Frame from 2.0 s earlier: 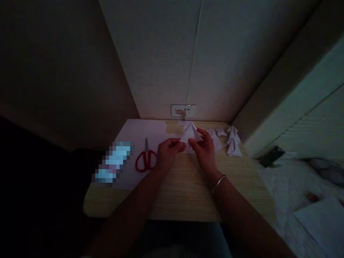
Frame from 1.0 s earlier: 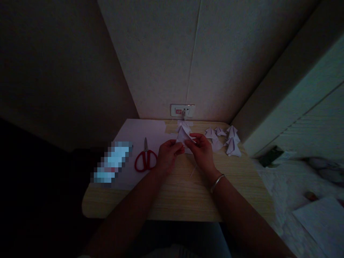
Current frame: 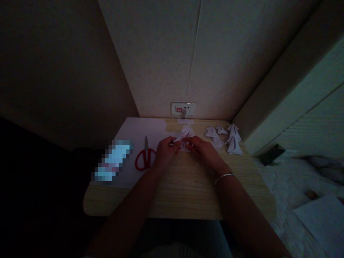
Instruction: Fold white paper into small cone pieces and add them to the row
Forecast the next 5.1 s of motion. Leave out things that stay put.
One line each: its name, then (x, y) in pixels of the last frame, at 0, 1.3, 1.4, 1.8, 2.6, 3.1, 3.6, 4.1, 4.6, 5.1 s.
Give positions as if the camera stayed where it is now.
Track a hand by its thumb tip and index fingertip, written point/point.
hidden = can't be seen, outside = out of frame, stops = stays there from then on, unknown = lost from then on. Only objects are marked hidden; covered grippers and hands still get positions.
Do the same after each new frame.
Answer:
right hand: (188, 147)/(182, 141) (188, 142)/(190, 137) (188, 143)/(189, 137) (189, 143)/(191, 138) (190, 145)/(192, 140) (189, 145)/(192, 142) stops

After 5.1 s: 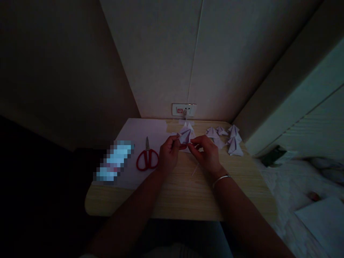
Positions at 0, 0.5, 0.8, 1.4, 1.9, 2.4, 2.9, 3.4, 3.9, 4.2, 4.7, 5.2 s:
left hand: (180, 140)/(181, 139) (181, 141)/(184, 140) (183, 140)/(182, 141) (183, 140)/(181, 143) (184, 141)/(182, 143) (185, 142)/(183, 143) (186, 143)/(184, 141) (188, 144)/(187, 141) (186, 142)/(186, 142) (186, 141)/(186, 141) (191, 147)/(188, 143) (188, 144)/(185, 143)

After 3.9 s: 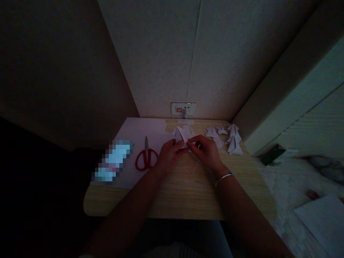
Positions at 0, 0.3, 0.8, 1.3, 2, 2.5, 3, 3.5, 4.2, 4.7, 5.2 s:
white folded paper cone: (181, 135) (181, 135) (187, 136) (186, 136) (187, 138) (186, 143) (188, 134) (185, 144) (183, 152) stops
left hand: (185, 141)/(185, 141) (185, 140)/(186, 140) (190, 146)/(187, 142) (187, 143)/(184, 142) (188, 145)/(184, 144) (187, 148)/(185, 145) (184, 141)/(180, 135) (183, 142)/(184, 135) (182, 142)/(183, 140) (184, 142)/(183, 140) (186, 143)/(183, 141)
right hand: (188, 144)/(188, 142) (189, 144)/(189, 145) (189, 142)/(191, 142) (188, 145)/(190, 144) (188, 140)/(190, 147) (192, 137)/(194, 144) (193, 135)/(197, 137) (191, 141)/(186, 136) (190, 146)/(192, 147) stops

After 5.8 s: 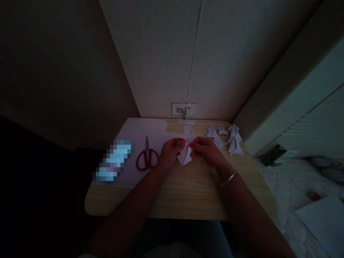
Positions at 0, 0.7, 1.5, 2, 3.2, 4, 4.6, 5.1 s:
white folded paper cone: (185, 154) (184, 150) (183, 144) (183, 140) (184, 137) (185, 130) (184, 133) (184, 133)
left hand: (187, 142)/(184, 142) (183, 140)/(180, 138) (182, 140)/(179, 134) (183, 141)/(182, 140) (183, 140)/(177, 131) (185, 142)/(180, 139) (185, 142)/(177, 140) (184, 142)/(176, 140)

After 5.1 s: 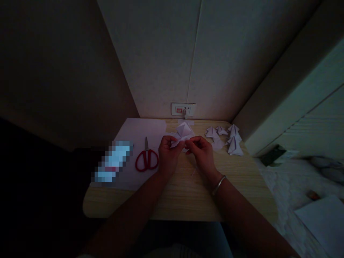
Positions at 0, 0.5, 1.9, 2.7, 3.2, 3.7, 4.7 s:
white folded paper cone: (184, 134) (183, 133) (184, 134) (184, 132) (183, 134) (184, 135) (184, 148)
left hand: (184, 142)/(175, 141) (183, 142)/(175, 140) (177, 137)/(175, 138) (182, 140)/(181, 142) (181, 140)/(179, 143) (182, 140)/(178, 144) (186, 144)/(185, 144)

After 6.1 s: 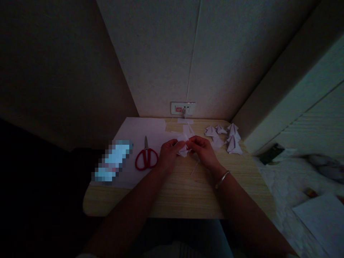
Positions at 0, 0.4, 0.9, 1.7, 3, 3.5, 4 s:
white folded paper cone: (183, 148) (183, 144) (184, 145) (185, 149) (183, 143) (185, 134) (176, 133)
left hand: (185, 142)/(184, 144) (183, 140)/(183, 143) (187, 143)/(188, 144) (185, 144)/(187, 143) (180, 138)/(179, 138) (177, 135)/(178, 135) (180, 139)/(176, 135)
right hand: (187, 142)/(188, 145) (192, 138)/(189, 142) (188, 141)/(186, 137) (187, 143)/(184, 139) (187, 143)/(186, 137) (196, 139)/(191, 137) (191, 137)/(188, 134)

